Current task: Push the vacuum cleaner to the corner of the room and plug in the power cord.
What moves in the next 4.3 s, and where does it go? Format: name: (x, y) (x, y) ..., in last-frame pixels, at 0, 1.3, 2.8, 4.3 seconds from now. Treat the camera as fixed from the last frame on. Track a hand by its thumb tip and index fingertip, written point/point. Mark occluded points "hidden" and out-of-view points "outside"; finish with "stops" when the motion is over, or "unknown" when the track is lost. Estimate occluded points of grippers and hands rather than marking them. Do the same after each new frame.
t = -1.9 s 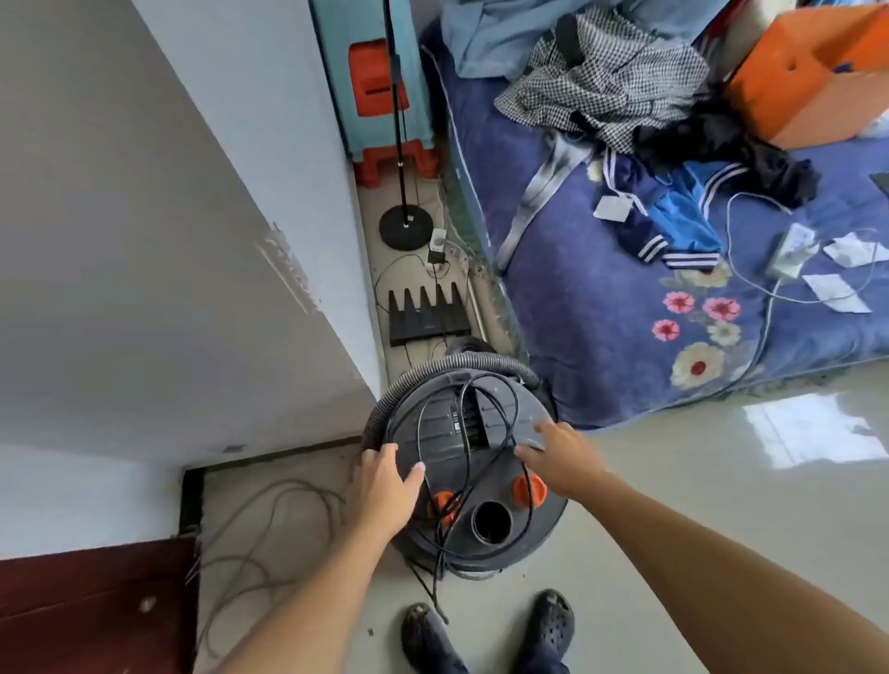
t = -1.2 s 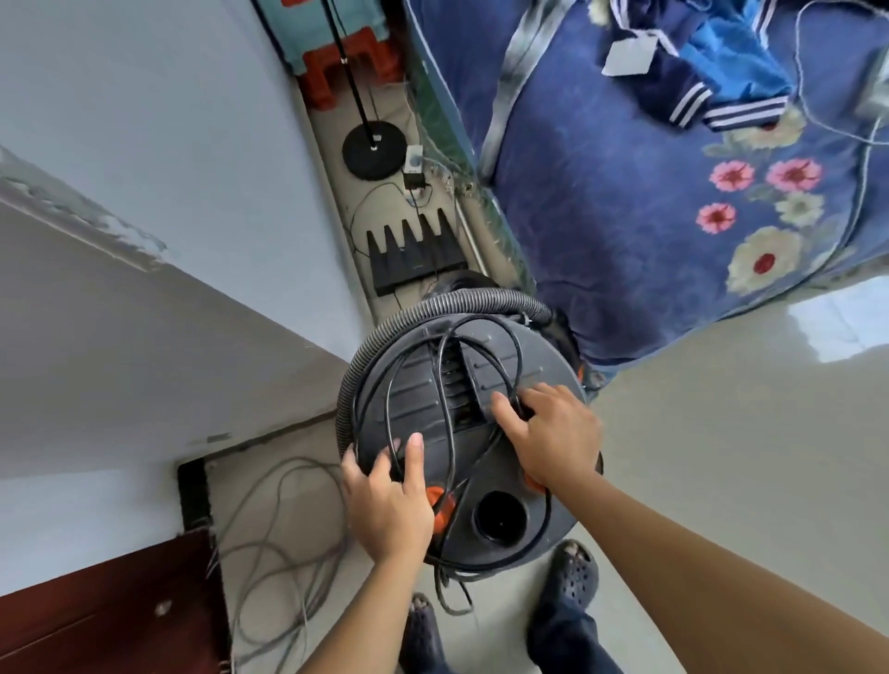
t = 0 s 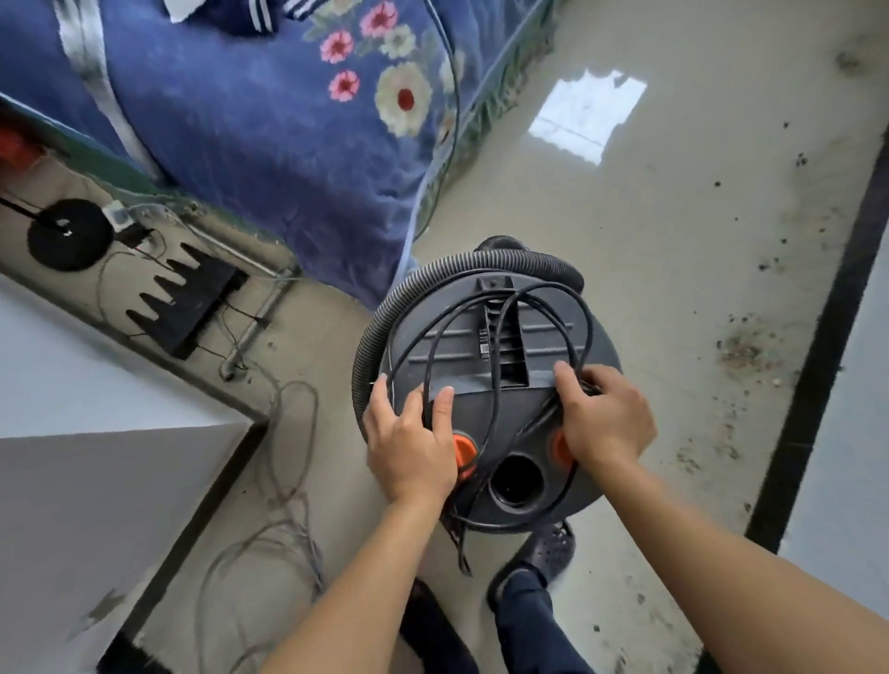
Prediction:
grey canister vacuum cleaner: (489, 403) (615, 117) (680, 29) outside
black power cord with plug: (493, 396) outside outside outside
grey ribbed vacuum hose with handle: (444, 267) outside outside outside
orange vacuum knob: (563, 446) outside outside outside
orange vacuum knob: (461, 453) outside outside outside
left hand: (444, 389)/(425, 389) outside outside outside
right hand: (565, 358)/(568, 376) outside outside outside

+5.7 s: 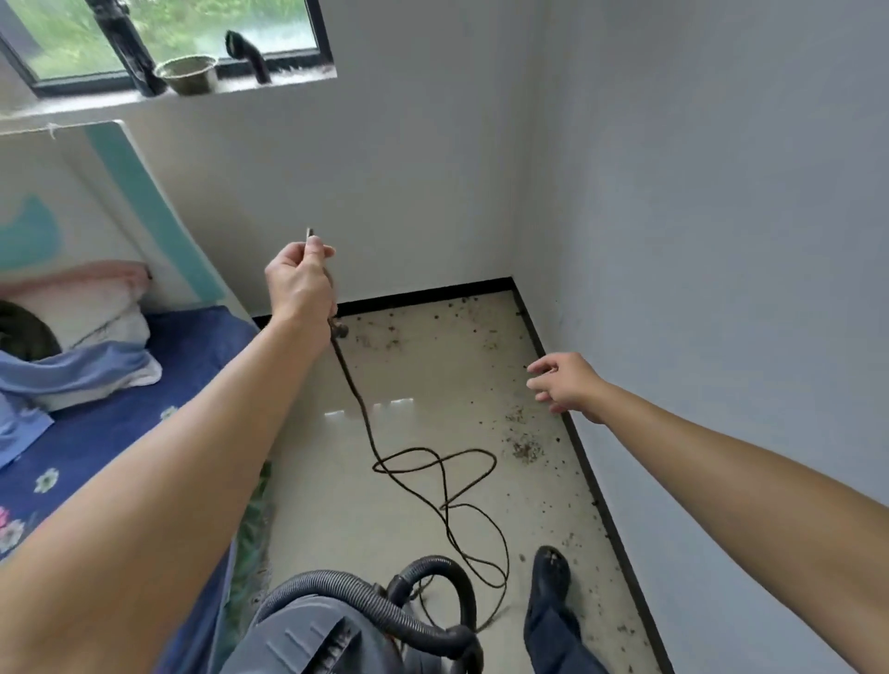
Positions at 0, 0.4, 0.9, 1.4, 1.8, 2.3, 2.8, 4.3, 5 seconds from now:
black power cord with plug: (438, 479) (411, 448) (387, 415) (366, 384) (392, 374) (400, 410) (402, 415) (416, 381) (410, 433)
left hand: (312, 238)/(331, 255) (371, 175)/(383, 203) (402, 195)/(391, 216) (408, 179)/(395, 192) (430, 216)/(414, 217) (467, 269)/(455, 278) (470, 304)/(460, 302) (467, 311)/(465, 312) (382, 280)/(378, 287)
right hand: (533, 387)/(530, 380) (495, 271)/(497, 290) (466, 200)/(462, 209) (508, 244)/(501, 237) (521, 279)/(516, 272) (537, 304)/(531, 298) (543, 320)/(540, 322) (544, 310)/(546, 320) (438, 287)/(436, 285)

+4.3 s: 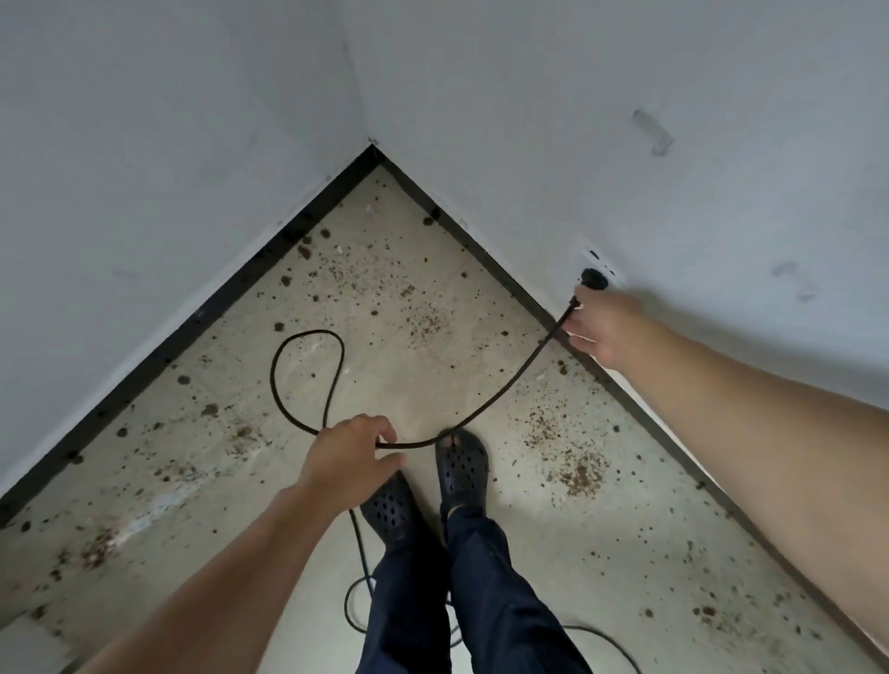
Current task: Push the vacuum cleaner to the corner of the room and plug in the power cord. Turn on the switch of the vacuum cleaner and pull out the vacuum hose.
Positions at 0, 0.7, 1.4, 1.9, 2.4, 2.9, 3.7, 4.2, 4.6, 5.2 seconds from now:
black power cord with plug: (326, 424) (411, 594) (437, 672) stops
left hand: (406, 448)/(397, 435) outside unknown
right hand: (573, 290)/(579, 300) outside unknown

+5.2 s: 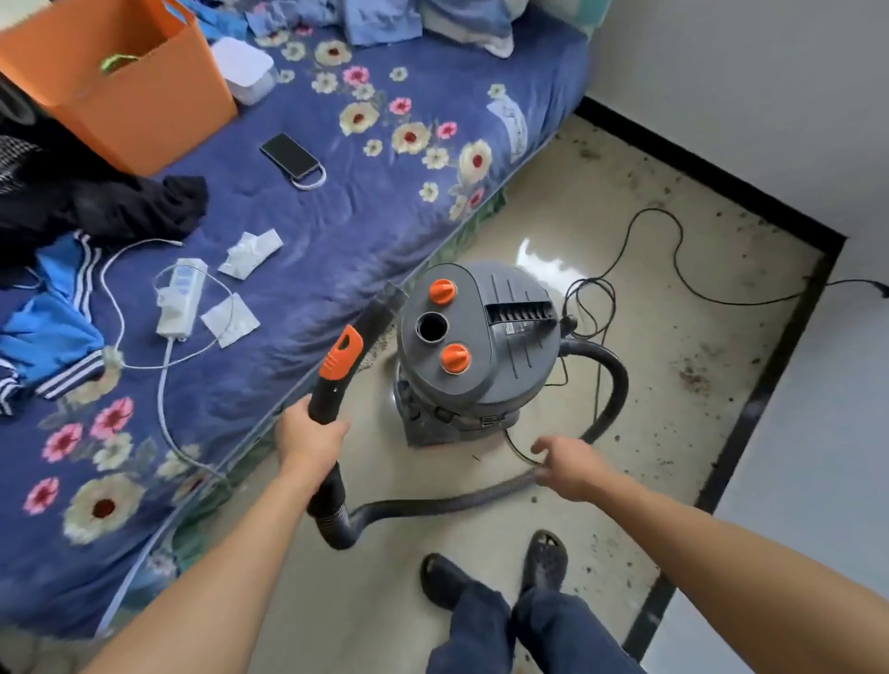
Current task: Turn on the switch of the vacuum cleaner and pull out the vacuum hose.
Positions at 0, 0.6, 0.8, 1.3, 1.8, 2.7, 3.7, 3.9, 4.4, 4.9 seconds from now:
grey ribbed vacuum hose with handle: (438, 504) (417, 460) (422, 455) (426, 452) (425, 457) (428, 449) (427, 474) (467, 485) (666, 563) outside
left hand: (342, 425)/(333, 422) (325, 445)/(319, 448) (335, 443)/(328, 448) (347, 429)/(340, 433) (339, 441)/(333, 443) (347, 440)/(340, 443) (364, 457)/(356, 460) (413, 425)/(397, 429) (742, 286)/(717, 288) (888, 201)/(824, 239)
right hand: (534, 475)/(533, 451) (448, 363)/(446, 361) (453, 364)/(451, 360) (450, 359)/(459, 353) (450, 349)/(459, 358) (434, 285)/(447, 283) (524, 410)/(525, 391) (555, 478)/(561, 460) (683, 474)/(708, 445) outside

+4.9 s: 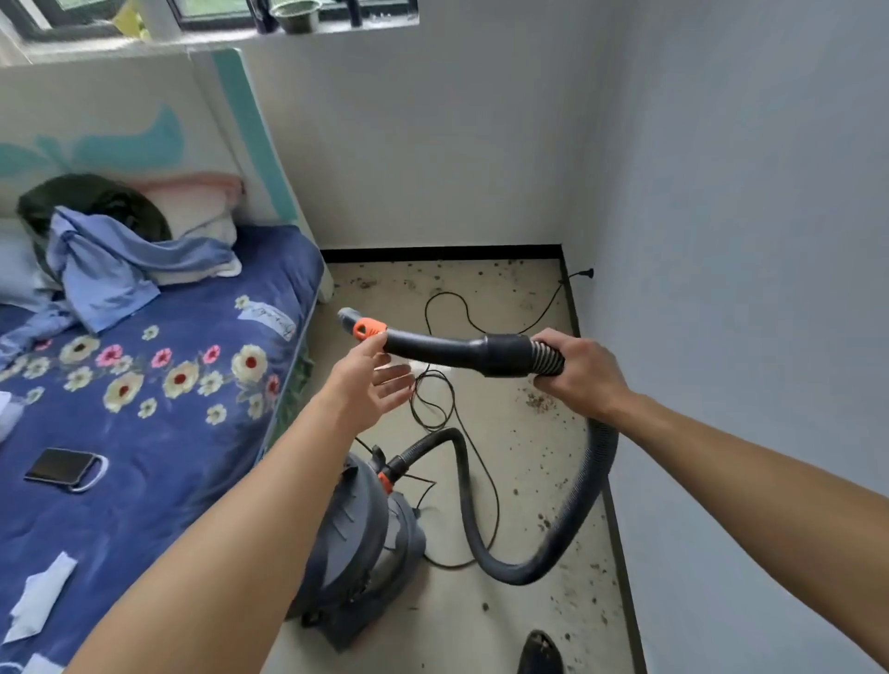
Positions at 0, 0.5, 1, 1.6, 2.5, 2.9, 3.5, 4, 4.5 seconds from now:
grey ribbed vacuum hose with handle: (581, 500) (511, 367) (480, 221) (484, 268) (472, 364) (414, 352) (406, 323) (404, 321) (392, 296)
left hand: (390, 335)/(398, 357) (355, 219)/(350, 233) (305, 105)/(311, 118) (379, 254)/(380, 264) (423, 395)/(420, 393) (406, 369)/(402, 363) (392, 406)/(385, 402) (357, 326)/(357, 328) (373, 272)/(380, 292)
right hand: (536, 381)/(528, 348) (491, 281)/(501, 258) (457, 98)/(477, 96) (443, 213)/(448, 208) (440, 357)/(441, 359) (423, 317)/(407, 335) (396, 278)/(401, 284) (391, 307)/(395, 303) (390, 312)/(391, 308)

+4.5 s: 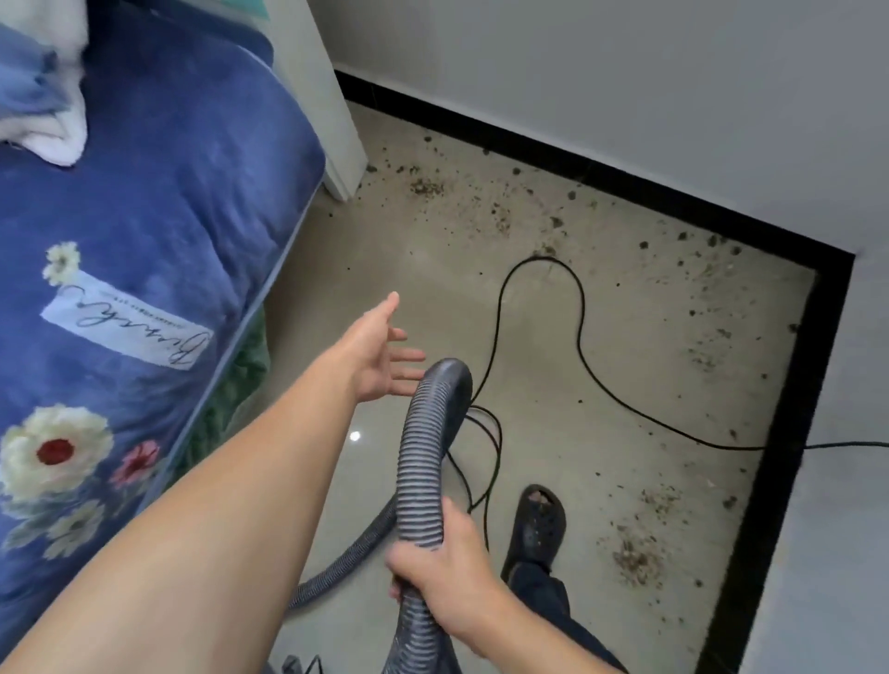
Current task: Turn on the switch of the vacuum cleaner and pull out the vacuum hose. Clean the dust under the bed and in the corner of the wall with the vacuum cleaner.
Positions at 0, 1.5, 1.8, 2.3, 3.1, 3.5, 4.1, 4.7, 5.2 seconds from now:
grey ribbed vacuum hose with handle: (424, 459) (313, 199) (311, 218) (428, 233) (391, 310) (357, 430) (353, 481) (316, 504) (322, 557)
left hand: (406, 300)/(414, 344) (271, 243)/(254, 200) (363, 205)/(360, 180) (377, 318)/(374, 282) (367, 386)/(363, 366) (322, 468)/(328, 425) (325, 483)/(331, 467) (306, 508)/(310, 494) (319, 557)/(322, 537)
right hand: (391, 561)/(404, 530) (407, 107)/(415, 129) (473, 78)/(465, 119) (546, 26)/(538, 67) (453, 113)/(459, 143) (435, 295)/(449, 305) (412, 368)/(421, 369) (332, 382)/(343, 376) (350, 444)/(357, 433)

